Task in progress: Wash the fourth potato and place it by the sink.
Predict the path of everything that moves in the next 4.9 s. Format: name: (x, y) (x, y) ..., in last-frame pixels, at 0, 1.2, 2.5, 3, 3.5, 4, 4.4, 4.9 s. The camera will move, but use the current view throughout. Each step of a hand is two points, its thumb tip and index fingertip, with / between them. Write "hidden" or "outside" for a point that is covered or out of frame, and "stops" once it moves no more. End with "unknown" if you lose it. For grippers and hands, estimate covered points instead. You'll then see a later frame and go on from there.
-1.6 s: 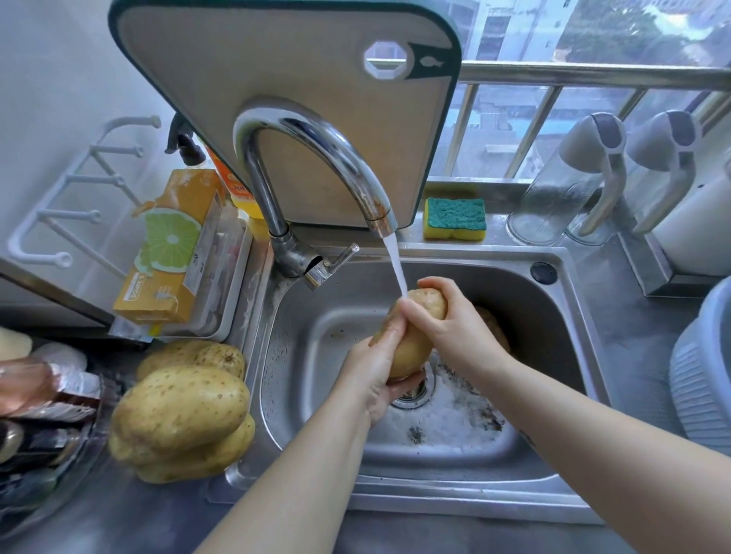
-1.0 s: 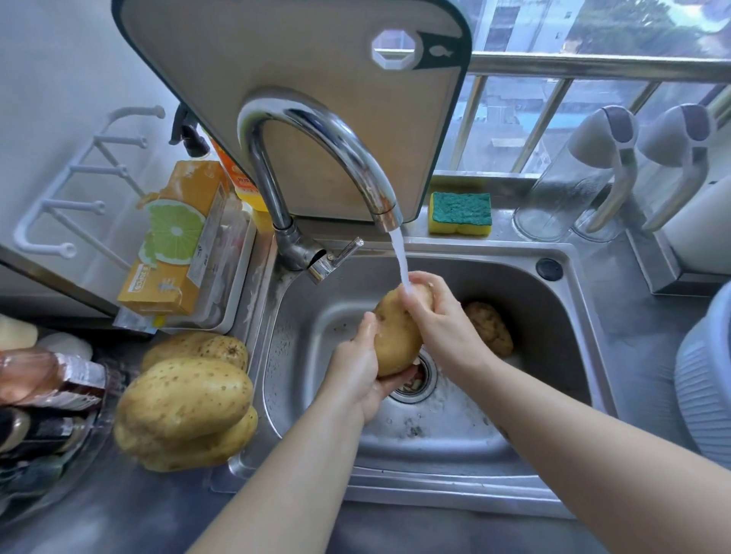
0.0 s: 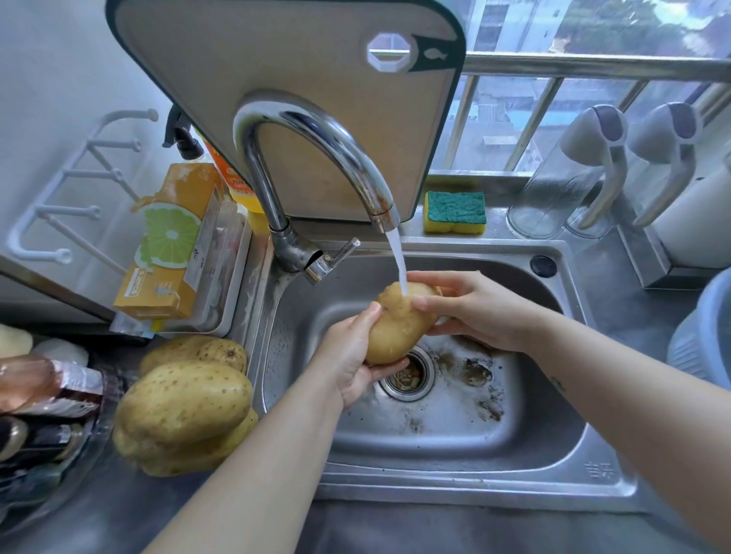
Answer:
left hand: (382, 300)/(394, 306) (378, 307)/(398, 306) (430, 315)/(391, 284) (385, 319)/(401, 321) (425, 308)/(400, 304) (386, 289)/(402, 312) (378, 295)/(387, 308) (359, 288)/(385, 302)
right hand: (408, 304)/(400, 278) (390, 315)/(394, 278) (423, 275)/(415, 284) (428, 277)/(410, 278) (377, 276)/(396, 281) (400, 284)/(395, 285) (400, 280)/(382, 286) (380, 296)/(396, 285)

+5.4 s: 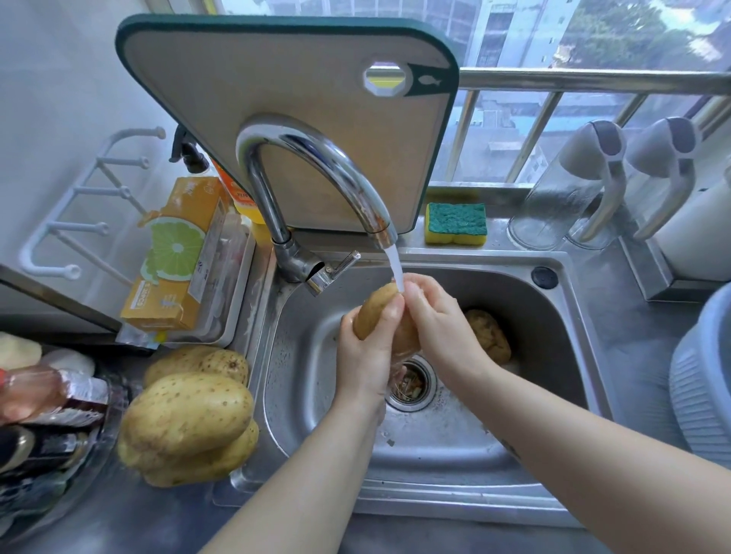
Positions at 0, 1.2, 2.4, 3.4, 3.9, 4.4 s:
large yellow potato: (388, 321) (392, 326) (411, 336) (395, 340) (412, 340) (400, 349)
left hand: (407, 294)/(386, 302) (367, 284)/(378, 301) (423, 338)/(397, 286) (375, 296)/(399, 307) (433, 327)/(401, 295) (394, 299)/(416, 332)
right hand: (403, 281)/(388, 282) (390, 290)/(379, 289) (416, 293)/(402, 293) (388, 284)/(384, 287) (417, 287)/(407, 303) (383, 316)/(401, 295)

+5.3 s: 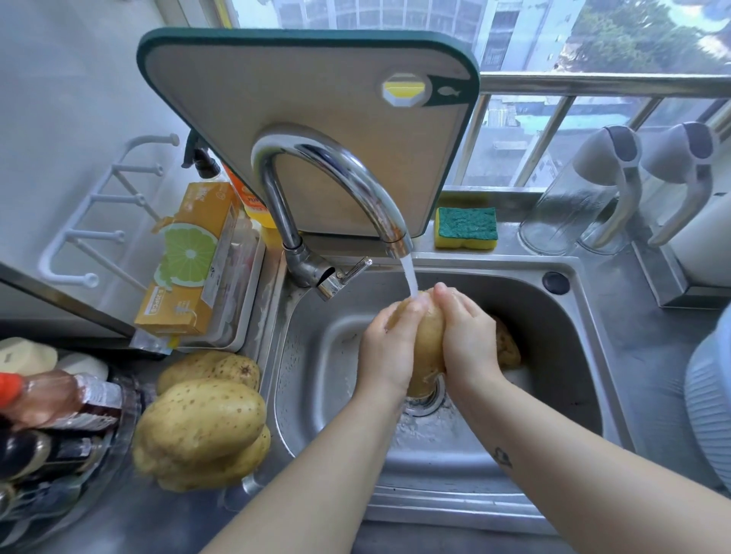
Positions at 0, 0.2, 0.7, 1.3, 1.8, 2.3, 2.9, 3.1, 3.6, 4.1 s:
large yellow potato: (421, 347) (417, 345) (401, 340) (428, 362) (421, 355) (424, 355) (426, 350) (422, 351) (408, 352) (415, 345)
left hand: (423, 296)/(428, 299) (418, 308)/(441, 323) (375, 310)/(382, 293) (428, 335)/(396, 292) (414, 290)/(439, 329) (405, 300)/(418, 298) (401, 301)/(416, 297) (392, 298)/(400, 300) (379, 296)/(414, 324) (420, 317)/(415, 309)
right hand: (435, 285)/(422, 294) (428, 291)/(406, 307) (385, 310)/(387, 310) (410, 296)/(398, 325) (416, 327)/(407, 300) (410, 289)/(396, 294) (428, 286)/(404, 295) (414, 289)/(396, 291) (377, 305)/(376, 300) (424, 286)/(405, 300)

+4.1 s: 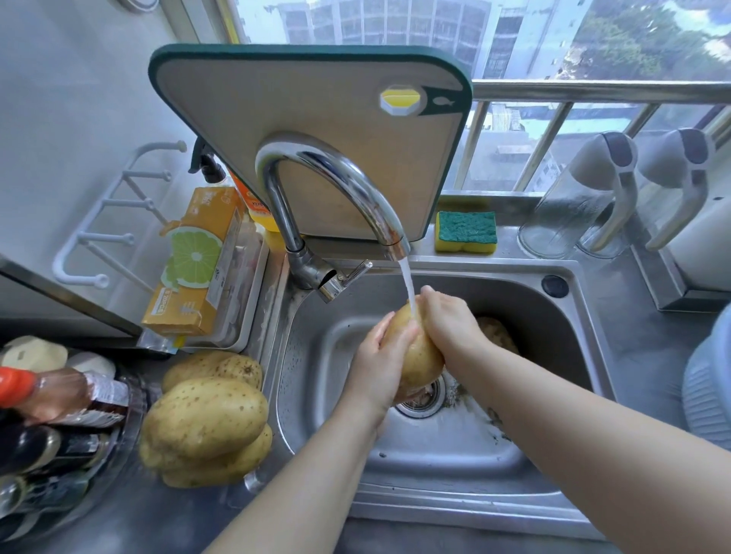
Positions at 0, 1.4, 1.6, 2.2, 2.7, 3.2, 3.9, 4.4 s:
large yellow potato: (413, 346) (416, 341) (421, 344) (395, 340) (392, 331) (408, 313) (399, 317) (378, 339)
left hand: (418, 318)/(414, 311) (436, 332)/(423, 299) (440, 360)/(427, 300) (404, 307)/(407, 295) (378, 280)/(391, 293) (415, 281)/(409, 277) (397, 287)/(398, 280) (355, 296)/(379, 317)
right hand: (423, 288)/(404, 302) (421, 304)/(415, 315) (417, 310)/(413, 319) (402, 297)/(386, 291) (391, 365)/(399, 308) (394, 348)/(410, 327) (387, 354)/(407, 311) (374, 316)/(374, 279)

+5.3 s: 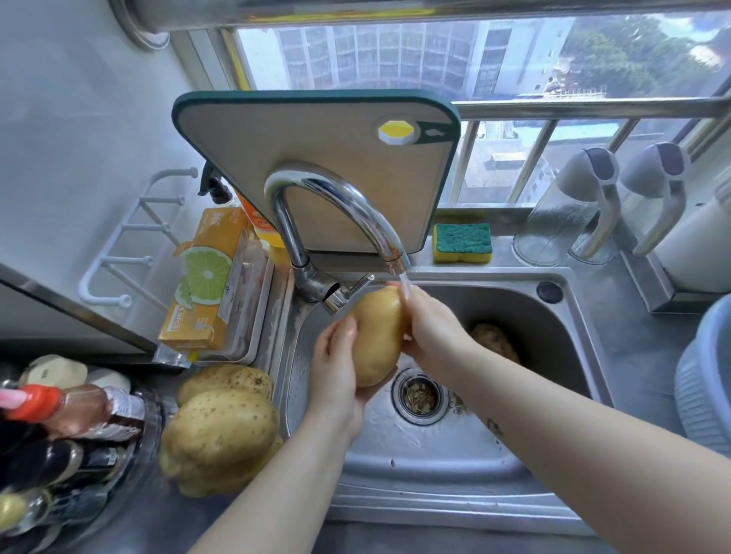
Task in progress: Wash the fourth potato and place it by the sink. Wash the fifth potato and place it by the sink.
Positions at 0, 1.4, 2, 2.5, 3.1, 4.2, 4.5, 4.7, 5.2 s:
large yellow potato: (376, 336) (445, 304) (376, 304) (415, 370) (349, 480) (229, 523) (210, 535) stops
smaller brownish potato: (493, 344) (493, 344) (493, 344) (493, 344) (493, 344) (493, 344) (493, 344) (488, 346) (479, 354)
left hand: (356, 318)/(358, 316) (410, 255)/(425, 249) (333, 285)/(363, 295) (403, 369)/(377, 346) (334, 546)/(303, 449) (292, 526)/(281, 499) (448, 442)/(440, 417) (462, 415)/(453, 402) (434, 384)/(433, 373)
right hand: (396, 280)/(381, 287) (462, 290)/(440, 316) (411, 278)/(401, 314) (425, 390)/(426, 362) (354, 523)/(351, 456) (297, 524)/(312, 486) (441, 393)/(450, 378) (484, 367)/(496, 331) (468, 368)/(477, 329)

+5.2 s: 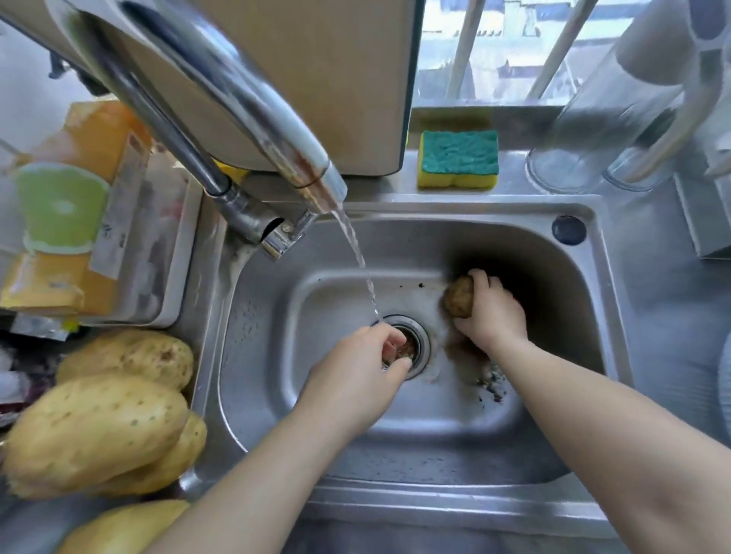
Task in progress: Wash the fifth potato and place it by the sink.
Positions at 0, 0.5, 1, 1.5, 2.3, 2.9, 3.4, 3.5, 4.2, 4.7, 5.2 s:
smaller brownish potato: (469, 299) (381, 336) (344, 316) (367, 303) (367, 314) (382, 288) (385, 291) (386, 281) (383, 313) (397, 287) (385, 314)
left hand: (406, 354)/(406, 338) (349, 276)/(393, 298) (325, 256)/(353, 262) (342, 265)/(353, 259) (353, 271)/(384, 287) (345, 230)/(339, 233) (373, 236)/(360, 242) (364, 230)/(367, 252) (368, 233)/(365, 234) (350, 255)/(367, 255) (365, 249)/(359, 228)
right hand: (454, 320)/(470, 274) (390, 265)/(384, 263) (338, 263)/(336, 239) (351, 249)/(336, 271) (357, 246)/(346, 246) (378, 265)/(395, 249) (378, 263)/(403, 261) (361, 302)/(403, 241) (385, 252)/(361, 293) (385, 280)/(406, 254) (396, 259)/(380, 289)

